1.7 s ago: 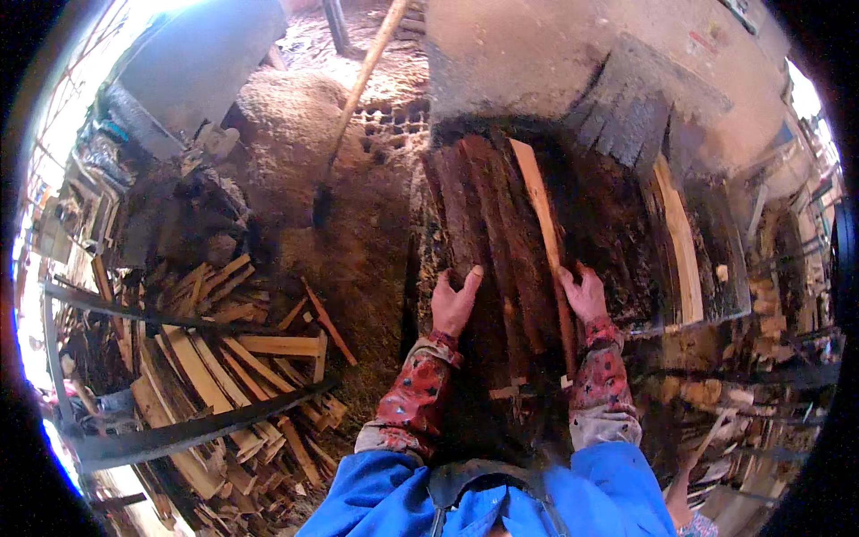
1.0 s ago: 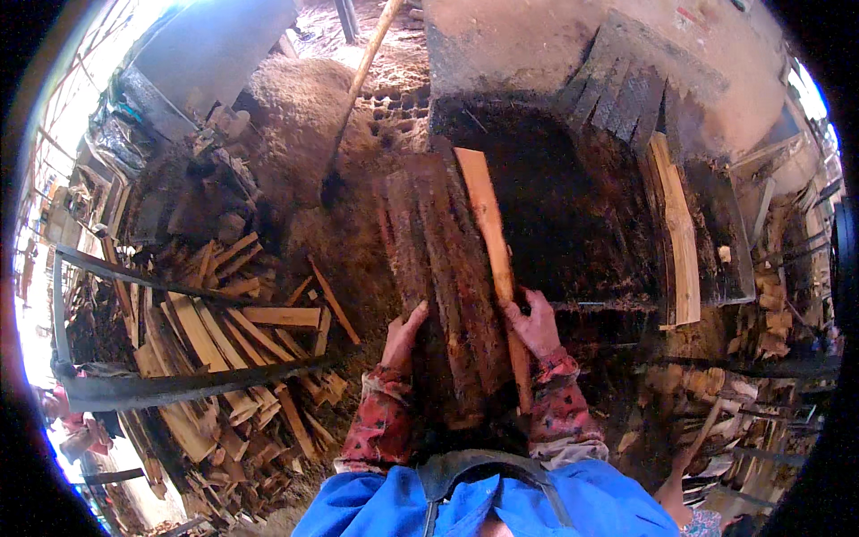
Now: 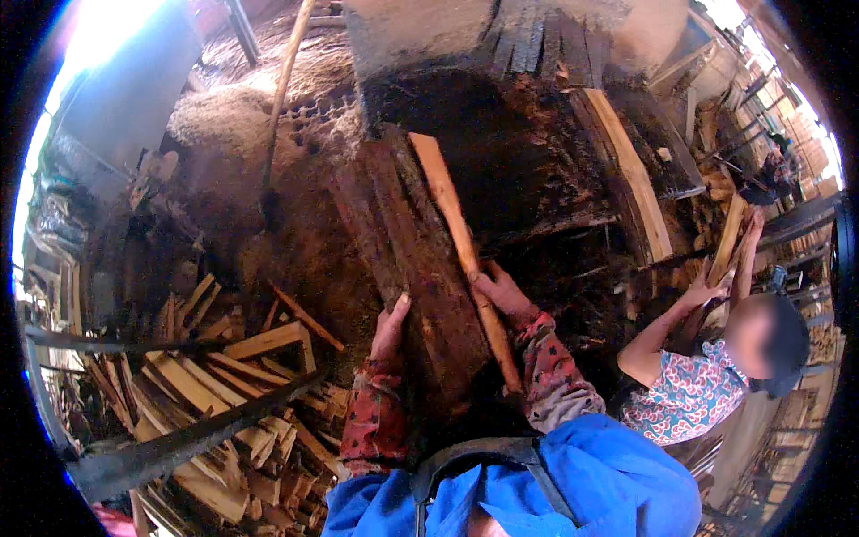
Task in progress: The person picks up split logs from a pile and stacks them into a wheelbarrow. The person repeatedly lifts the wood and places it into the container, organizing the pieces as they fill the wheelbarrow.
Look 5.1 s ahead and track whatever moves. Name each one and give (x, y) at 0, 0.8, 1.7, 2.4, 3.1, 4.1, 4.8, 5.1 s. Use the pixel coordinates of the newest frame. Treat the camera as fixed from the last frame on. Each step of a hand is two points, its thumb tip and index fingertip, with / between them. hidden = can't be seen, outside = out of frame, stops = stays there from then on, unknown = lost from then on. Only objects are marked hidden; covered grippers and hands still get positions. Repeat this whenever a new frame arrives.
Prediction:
bundle of bark-covered slabs: (423, 268) (422, 308) (390, 307) (271, 376) (263, 504) hidden hidden hidden
left hand: (404, 294)/(411, 290) (426, 340)/(412, 341) (424, 389)/(404, 356) (390, 449)/(339, 410) (430, 522)/(345, 506) unknown
right hand: (469, 274)/(475, 265) (471, 306)/(469, 287) (509, 295)/(498, 266) (438, 314)/(411, 262) (390, 322)/(331, 273) outside outside unknown

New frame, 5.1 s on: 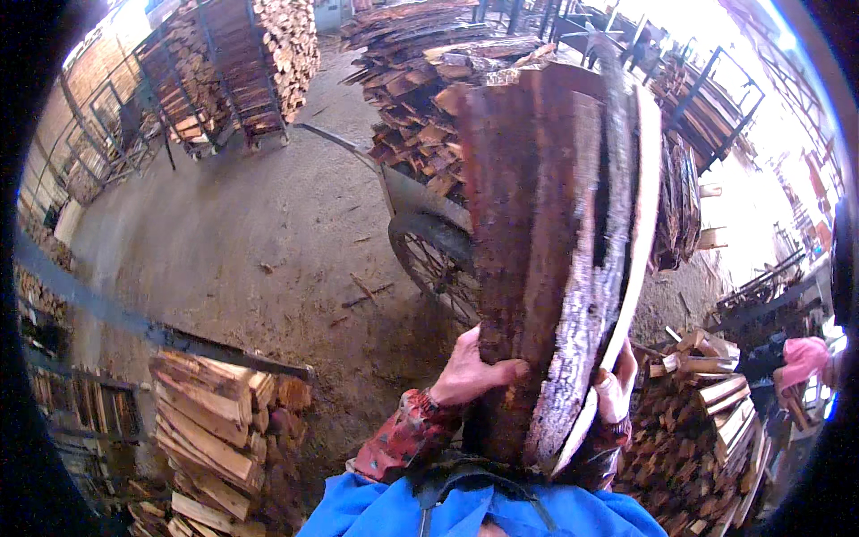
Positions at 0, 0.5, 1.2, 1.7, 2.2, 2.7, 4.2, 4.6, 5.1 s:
bundle of bark-covered slabs: (557, 262) (508, 161) (516, 104) (478, 75) (452, 31) (465, 34) stops
left hand: (527, 366)/(522, 334) (495, 235)/(486, 210) (449, 98)/(459, 90) (432, 30)/(445, 43) (405, 0)/(408, 6) (401, 39)/(389, 19) (398, 212)/(399, 201) (398, 292)/(394, 288) (451, 312)/(448, 306)
right hand: (596, 378)/(612, 324) (568, 237)/(574, 208) (530, 139)/(545, 146) (513, 62)/(508, 71) (468, 36)/(494, 46) (434, 53)/(445, 51) (484, 193)/(494, 186) (457, 398)/(454, 405) (401, 433)/(392, 432)

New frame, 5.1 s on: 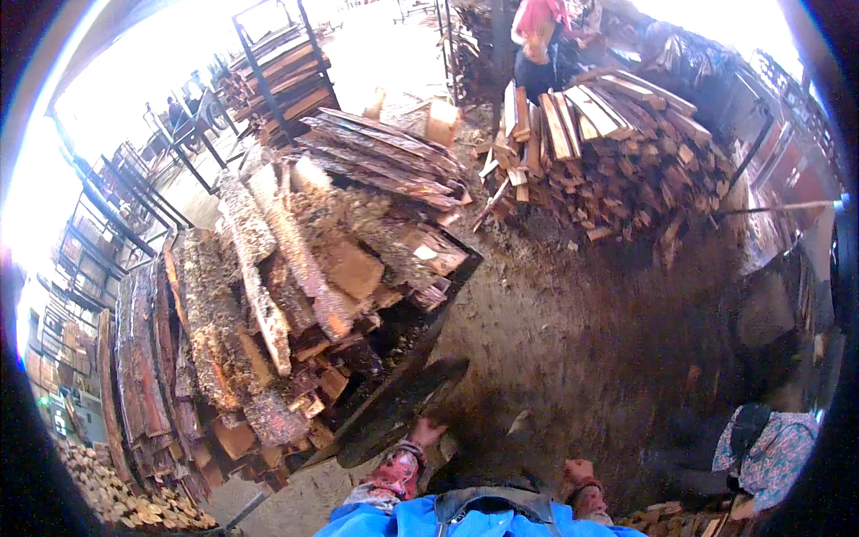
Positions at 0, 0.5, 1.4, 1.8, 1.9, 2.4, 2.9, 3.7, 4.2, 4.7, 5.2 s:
long pale wood plank: hidden hidden hidden hidden hidden (804, 314) (804, 314) (804, 314) (804, 314) (804, 314) (802, 290)
left hand: (442, 426)/(435, 427) (495, 402)/(485, 407) (548, 314)/(537, 317) (578, 307)/(568, 311) (584, 304)/(576, 309) (610, 283)/(603, 288) (671, 256)/(665, 258) (688, 274)/(686, 283) (726, 278)/(723, 279) (716, 270)/(712, 270) (720, 281)/(716, 283)
right hand: (563, 458)/(562, 465) (589, 442)/(588, 450) (596, 422)/(593, 428) (599, 422)/(593, 427) (613, 411)/(607, 420) (664, 373)/(660, 379) (679, 366)/(672, 371) (709, 373)/(703, 379) (735, 329)/(731, 336) (800, 301)/(801, 308) (797, 306)/(801, 319)

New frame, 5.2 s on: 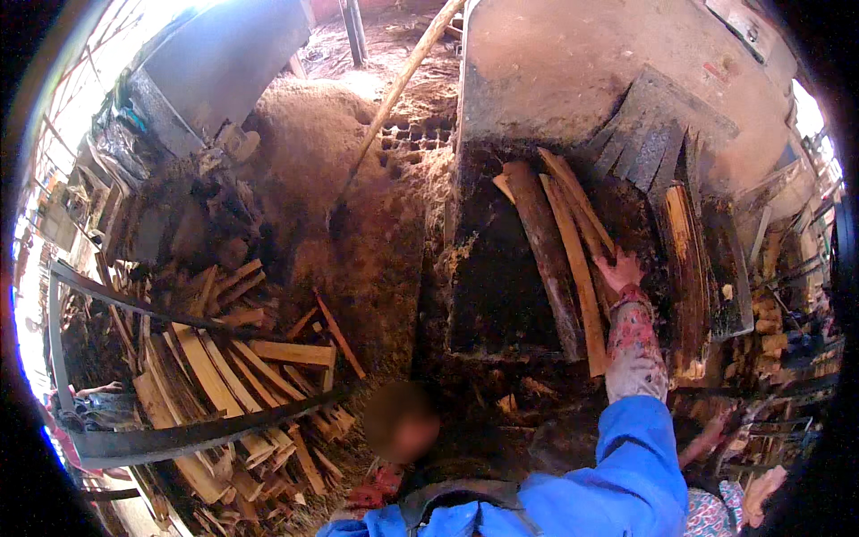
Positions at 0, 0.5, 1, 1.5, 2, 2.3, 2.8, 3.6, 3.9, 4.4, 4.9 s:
long dark bark slab: (544, 255) (481, 275) (482, 271) (497, 257) (507, 256) (505, 247) (504, 287) (499, 284) (497, 281) (505, 273) (505, 276)
long pale wood plank: (580, 201) (525, 245) (532, 286) (555, 281) stops
short dark bark slab: hidden (618, 253) (618, 253) (608, 235) (609, 236) (603, 251) (536, 282) (526, 297) stops
narrow orange wood strip: hidden (596, 208) (596, 208) (596, 208) (587, 211) (584, 223) (508, 239) (507, 229) stops
split slab with bark and orange edge: hidden hidden hidden hidden hidden hidden hidden (628, 246) (628, 246) (599, 236) (610, 270)
left hand: (430, 421)/(429, 423) (458, 369)/(458, 373) (455, 346)/(449, 336) (491, 331)/(476, 310) (506, 327)/(482, 304) (513, 321)/(486, 297) (517, 308)/(510, 295) (509, 321)/(505, 303) (511, 321)/(506, 302) (522, 310)/(513, 291) (522, 316)/(513, 297)
right hand: (596, 257)/(620, 246) (532, 322)/(558, 300) (531, 330)/(552, 314) (576, 271)/(617, 254) (580, 264)/(607, 246) (588, 288)/(613, 265) (524, 356)/(556, 318) (516, 358)/(549, 327) (566, 329)/(595, 306) (588, 306)/(615, 283) (612, 303)/(626, 285)

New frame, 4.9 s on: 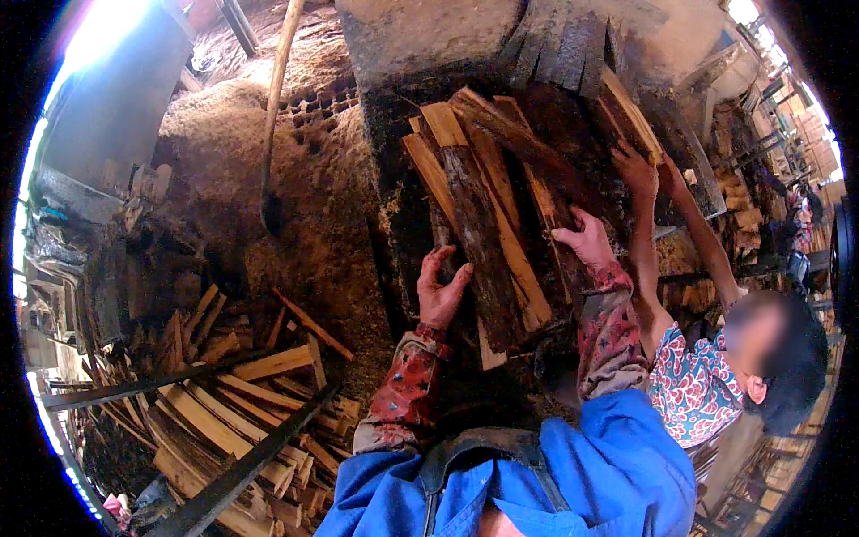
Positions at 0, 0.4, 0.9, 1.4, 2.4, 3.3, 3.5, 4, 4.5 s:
split slab with bark and orange edge: (545, 199) (502, 218) (504, 235) hidden hidden hidden hidden hidden hidden
reddish-brown bark slab: (537, 150) (537, 150) (516, 186) (484, 253) (453, 240) (441, 235) (445, 234) (452, 232) (455, 226)
left hand: (466, 267)/(453, 251) (469, 258)/(455, 241) (467, 262)/(454, 246) (464, 270)/(449, 253) (464, 267)/(431, 245) stops
right hand: (556, 230)/(568, 206) (511, 260)/(525, 231) (571, 244)/(587, 208) (535, 302)/(545, 270) (480, 291)/(500, 258) stops

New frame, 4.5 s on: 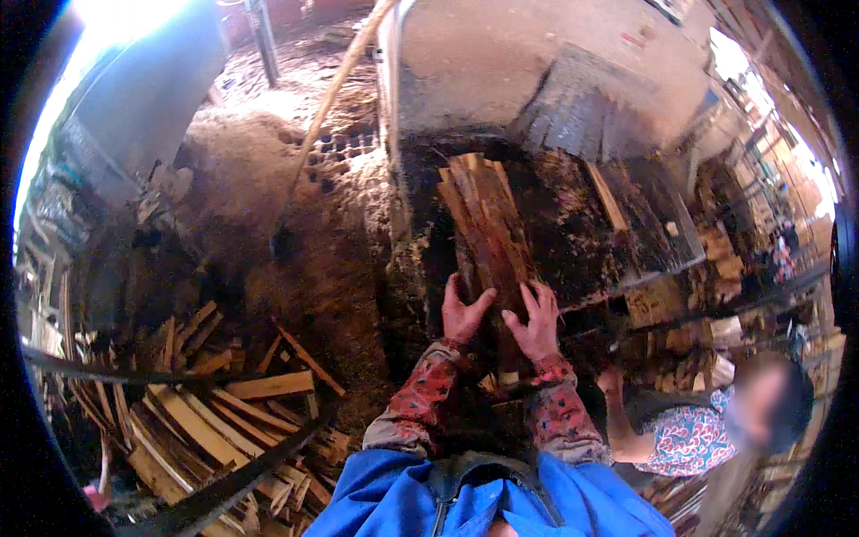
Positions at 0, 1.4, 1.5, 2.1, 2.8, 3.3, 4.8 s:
reddish-brown bark slab: (495, 248) (504, 267) stops
short tapered pale wood piece: (607, 196) (607, 196) (607, 196) (606, 196) (623, 203) (582, 225) (542, 243)
right hand: (504, 313)/(523, 284) (557, 298)/(568, 280) (566, 292)/(576, 276) (607, 228)/(618, 225) (627, 231)/(627, 230) (571, 273)/(574, 268) (542, 323)/(560, 303)

